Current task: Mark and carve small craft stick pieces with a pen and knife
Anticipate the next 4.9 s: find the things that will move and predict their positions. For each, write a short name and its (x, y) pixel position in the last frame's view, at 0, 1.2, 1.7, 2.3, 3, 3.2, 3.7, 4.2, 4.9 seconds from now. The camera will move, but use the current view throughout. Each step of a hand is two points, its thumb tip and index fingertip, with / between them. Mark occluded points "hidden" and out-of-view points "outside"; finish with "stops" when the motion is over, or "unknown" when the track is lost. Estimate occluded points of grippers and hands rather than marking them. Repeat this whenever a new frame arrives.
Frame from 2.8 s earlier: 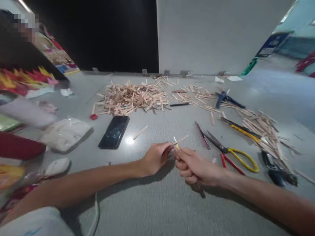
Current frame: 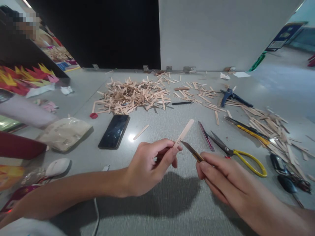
gold craft knife: (198, 157) hidden (188, 155) (183, 154) (196, 141) (193, 147) (186, 157) (186, 151) (188, 159)
wooden craft stick: (183, 134) (186, 144) (186, 142) (183, 140) (185, 129) (183, 133) (182, 140) (178, 141) (181, 158)
left hand: (177, 149)/(182, 155) (175, 157)/(177, 159) (167, 152)/(178, 158) (173, 150)/(174, 162) (175, 141)/(176, 130) (177, 143)/(180, 141) (169, 151)/(175, 159) (183, 151)/(179, 156) (187, 167)/(181, 155)

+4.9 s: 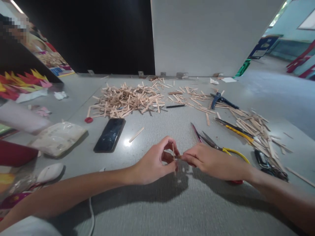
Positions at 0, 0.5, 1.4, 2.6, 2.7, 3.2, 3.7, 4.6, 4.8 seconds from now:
gold craft knife: (181, 157) (202, 131) (192, 145) (192, 149) stops
wooden craft stick: (174, 157) (169, 146) (172, 139) (172, 144) stops
left hand: (180, 164)/(174, 154) (175, 146)/(171, 136) (164, 137)/(163, 148) (163, 142)/(159, 155) (163, 142)/(159, 155) (163, 142)/(160, 155) stops
right hand: (180, 157)/(192, 170) (200, 134)/(208, 143) (214, 153)/(192, 140) (223, 155)/(192, 143) (221, 157)/(192, 144) (214, 162)/(192, 144) (216, 159)/(192, 144) (221, 158)/(192, 142) (217, 160)/(191, 143)

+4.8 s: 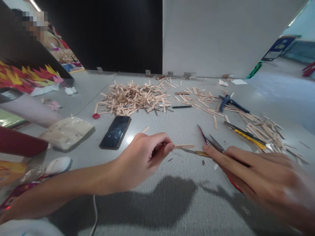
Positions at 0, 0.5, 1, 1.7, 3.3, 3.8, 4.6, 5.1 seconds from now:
gold craft knife: (201, 153) (196, 157) (193, 151) (189, 153) (182, 157) stops
wooden craft stick: (181, 146) (180, 149) (178, 150) (177, 147) (173, 146) (174, 146) (177, 146) (178, 146)
left hand: (172, 144)/(169, 156) (173, 146)/(167, 159) (172, 148)/(166, 160) (174, 144)/(167, 154) (173, 154)/(174, 138) (170, 157)/(175, 141) (168, 159)/(178, 142) (172, 160)/(178, 143)
right hand: (228, 167)/(201, 147) (239, 168)/(202, 152) (220, 167)/(193, 155) (216, 168)/(190, 152) (187, 161)/(184, 171) (184, 160)/(185, 170) (185, 159)/(183, 168) (182, 163)/(183, 175)

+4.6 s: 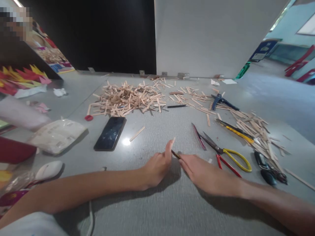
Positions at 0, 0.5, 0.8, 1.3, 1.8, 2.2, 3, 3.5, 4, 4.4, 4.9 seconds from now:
gold craft knife: (178, 157) (179, 155) (183, 149) (185, 147) (180, 150) (185, 150) (181, 153) (178, 155) (187, 136) (183, 151) (180, 147)
wooden craft stick: (173, 145) (174, 145) (170, 140) (169, 140) (168, 140) (173, 144) (172, 142) (170, 141) (179, 130) (168, 139) (171, 140)
left hand: (165, 158)/(174, 141) (168, 159)/(174, 142) (173, 149)/(172, 134) (171, 150)/(171, 136) (170, 152)/(171, 137) (170, 156)/(174, 139) (169, 160)/(173, 139) (169, 158)/(172, 139) (174, 149)/(165, 128) (174, 146)/(172, 154) (173, 146)/(168, 156)
right hand: (181, 157)/(179, 166) (178, 160)/(180, 172) (184, 153)/(185, 160) (189, 148)/(190, 160) (183, 152)/(189, 163) (187, 150)/(193, 162) (180, 158)/(189, 168) (178, 161)/(186, 169) (188, 140)/(193, 152) (180, 147)/(178, 160) (182, 147)/(190, 160)

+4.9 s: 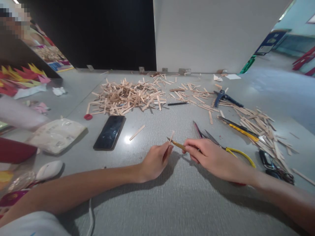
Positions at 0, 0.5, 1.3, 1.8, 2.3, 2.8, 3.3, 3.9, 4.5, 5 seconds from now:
gold craft knife: (181, 146) (189, 126) (185, 133) (186, 135) (189, 133) (184, 136) (180, 138) (182, 142) (189, 148) (190, 163)
wooden craft stick: (171, 139) (182, 123) (180, 131) (181, 134) (185, 131) (180, 135) (175, 137) (175, 137) (175, 135) (176, 138)
left hand: (173, 146)/(168, 156) (174, 148)/(171, 136) (170, 149)/(171, 143) (170, 149)/(170, 143) (169, 149)/(170, 142) (169, 149)/(169, 142) (167, 146)/(167, 138) (173, 146)/(171, 153) (172, 143)/(165, 158) (173, 143)/(166, 160)
right hand: (183, 147)/(191, 160) (189, 133)/(189, 138) (187, 136)/(188, 141) (190, 137)/(190, 141) (187, 137)/(185, 141) (184, 140)/(184, 145) (183, 140)/(184, 147) (183, 146)/(181, 150) (186, 153)/(178, 141) (184, 181)/(173, 164)

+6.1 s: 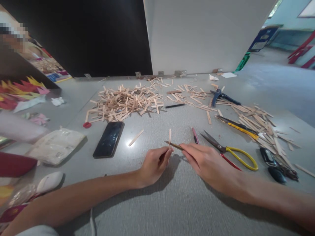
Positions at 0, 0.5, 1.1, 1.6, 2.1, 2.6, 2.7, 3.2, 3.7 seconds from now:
gold craft knife: (178, 147) (179, 146) (181, 143) (177, 145) (184, 141) (177, 145) (178, 145) (180, 144) (182, 145)
wooden craft stick: (170, 140) (172, 140) (173, 139) (174, 145) (182, 139) (174, 147) (175, 145) stops
left hand: (173, 149)/(167, 163) (172, 149)/(169, 160) (173, 150)/(173, 148) (164, 145)/(155, 147) (164, 145)/(155, 148) (167, 149)/(175, 139) (168, 151)/(180, 140) (166, 151)/(173, 133) (162, 150)/(166, 131)
right hand: (183, 153)/(176, 155) (185, 150)/(179, 155) (190, 149)/(176, 145) (182, 147)/(180, 150) (185, 145)/(182, 147) (183, 147)/(181, 153) (184, 148)/(181, 153) (187, 148)/(180, 149) (188, 147)/(183, 149)

